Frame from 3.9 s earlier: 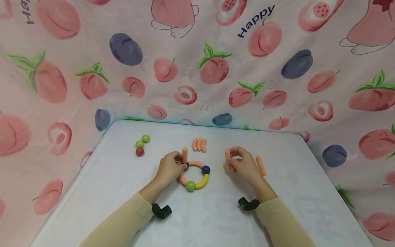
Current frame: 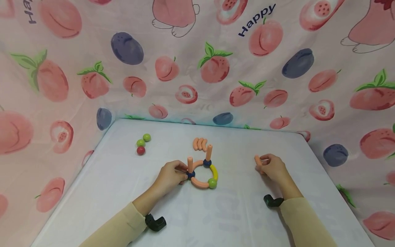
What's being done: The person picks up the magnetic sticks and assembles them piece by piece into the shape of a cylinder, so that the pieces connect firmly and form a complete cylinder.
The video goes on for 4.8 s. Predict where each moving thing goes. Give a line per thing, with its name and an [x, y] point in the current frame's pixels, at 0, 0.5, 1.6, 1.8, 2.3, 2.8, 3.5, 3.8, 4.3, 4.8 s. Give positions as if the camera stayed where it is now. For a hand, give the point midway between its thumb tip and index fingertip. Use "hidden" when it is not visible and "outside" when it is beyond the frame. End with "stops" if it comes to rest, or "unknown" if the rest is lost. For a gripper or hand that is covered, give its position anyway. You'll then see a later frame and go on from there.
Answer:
magnetic ring assembly: [203, 174] [205, 174] [208, 175] [208, 175] [209, 176] [209, 175] [204, 175] [200, 175] [195, 176] [192, 177]
straight peach magnetic stick: [209, 153] [210, 153] [210, 153] [210, 153] [211, 153] [210, 153] [203, 152] [197, 153] [191, 154] [187, 155]
straight peach magnetic stick: [259, 163] [248, 160] [222, 173] [222, 173] [223, 173] [223, 173] [218, 171] [214, 170] [210, 169] [207, 168]
left hand: [189, 172] [191, 174] [197, 176] [197, 176] [197, 177] [197, 177] [193, 179] [184, 178] [154, 153] [143, 147]
right hand: [259, 163] [247, 160] [220, 174] [221, 175] [222, 177] [222, 176] [216, 178] [213, 177] [208, 173] [204, 173]

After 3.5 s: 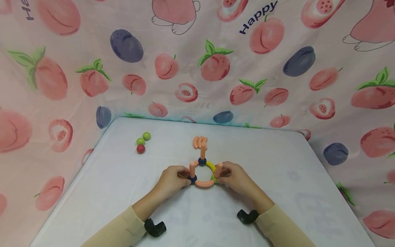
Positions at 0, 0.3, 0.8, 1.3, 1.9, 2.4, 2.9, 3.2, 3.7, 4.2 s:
magnetic ring assembly: [204, 174] [200, 174] [195, 174] [192, 175] [190, 175] stops
straight peach magnetic stick: [203, 151] [197, 152] [192, 153] [187, 154] [184, 154] [183, 154] stops
straight peach magnetic stick: [218, 170] [214, 168] [210, 167] [207, 167] [205, 168] [204, 167] [203, 166] [203, 165] stops
red magnetic ball: [141, 149] [141, 149] [141, 149] [141, 148] [146, 150] [170, 143] [180, 143] stops
left hand: [193, 178] [185, 177] [154, 152] [142, 146] [149, 148] [172, 141] [182, 141] stops
right hand: [217, 177] [213, 176] [208, 171] [204, 171] [203, 171] stops

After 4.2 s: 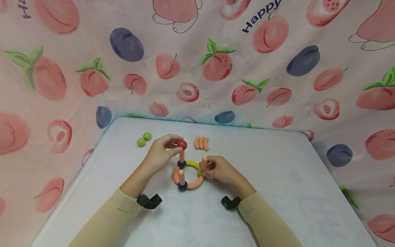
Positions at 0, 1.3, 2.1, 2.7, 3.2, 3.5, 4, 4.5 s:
straight peach magnetic stick: [182, 156] [180, 156] [179, 159] [178, 160] [178, 164] [178, 164] [178, 161] [179, 160]
green magnetic ball: [141, 142] [141, 143] [143, 141] [183, 136] [205, 150] stops
left hand: [184, 144] [141, 139] [144, 138] [184, 135] [207, 149] [206, 151] [198, 143] [178, 151]

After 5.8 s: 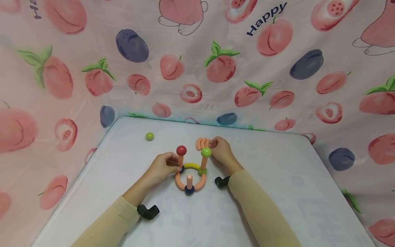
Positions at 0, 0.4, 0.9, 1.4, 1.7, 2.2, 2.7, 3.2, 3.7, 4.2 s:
curved peach magnetic stick: [208, 143] [209, 145] [210, 144] [201, 135] [194, 140] [193, 143] stops
left hand: [182, 165] [183, 165] [183, 164] [184, 164] [183, 164] [183, 164] [184, 164] [162, 144] [154, 135] [152, 139]
right hand: [209, 147] [213, 148] [212, 144] [203, 134] [195, 137] [194, 141] [195, 142] [196, 142] [196, 141] [204, 147]

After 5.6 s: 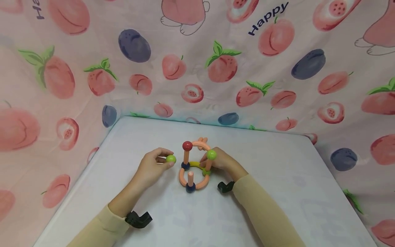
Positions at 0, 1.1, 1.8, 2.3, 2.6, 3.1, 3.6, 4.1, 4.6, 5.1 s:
magnetic ring assembly: [194, 175] [204, 173] [206, 175] stops
straight peach magnetic stick: [186, 156] [201, 153] [207, 154] stops
straight peach magnetic stick: [209, 165] [217, 169] [219, 174] [220, 177] stops
red magnetic ball: [187, 145] [203, 142] [209, 144] [212, 145] stops
green magnetic ball: [212, 154] [220, 158] [222, 163] [223, 167] stops
green magnetic ball: [171, 160] [192, 162] [196, 161] stops
curved peach magnetic stick: [201, 144] [216, 146] [220, 149] [223, 152] stops
curved peach magnetic stick: [200, 139] [200, 139] [200, 139] [200, 139] [200, 139] [200, 139] [200, 139] [201, 142] [195, 146] [190, 142]
left hand: [175, 158] [196, 161] [199, 159] [200, 159] [200, 159] [200, 159] [193, 143] [199, 141] [189, 148] [188, 143]
right hand: [201, 165] [212, 168] [217, 174] [219, 175] [227, 151] [219, 145] stops

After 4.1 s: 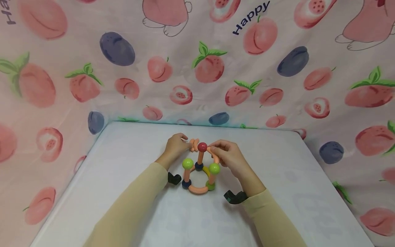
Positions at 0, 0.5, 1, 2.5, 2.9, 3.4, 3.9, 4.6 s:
curved peach magnetic stick: [191, 145] [185, 149] [178, 145] [189, 150] [189, 152] [188, 153] stops
left hand: [191, 142] [181, 150] [179, 146] [190, 151] stops
right hand: [210, 148] [210, 147] [210, 147] [209, 147] [209, 147] [208, 146] [209, 144] [198, 145]

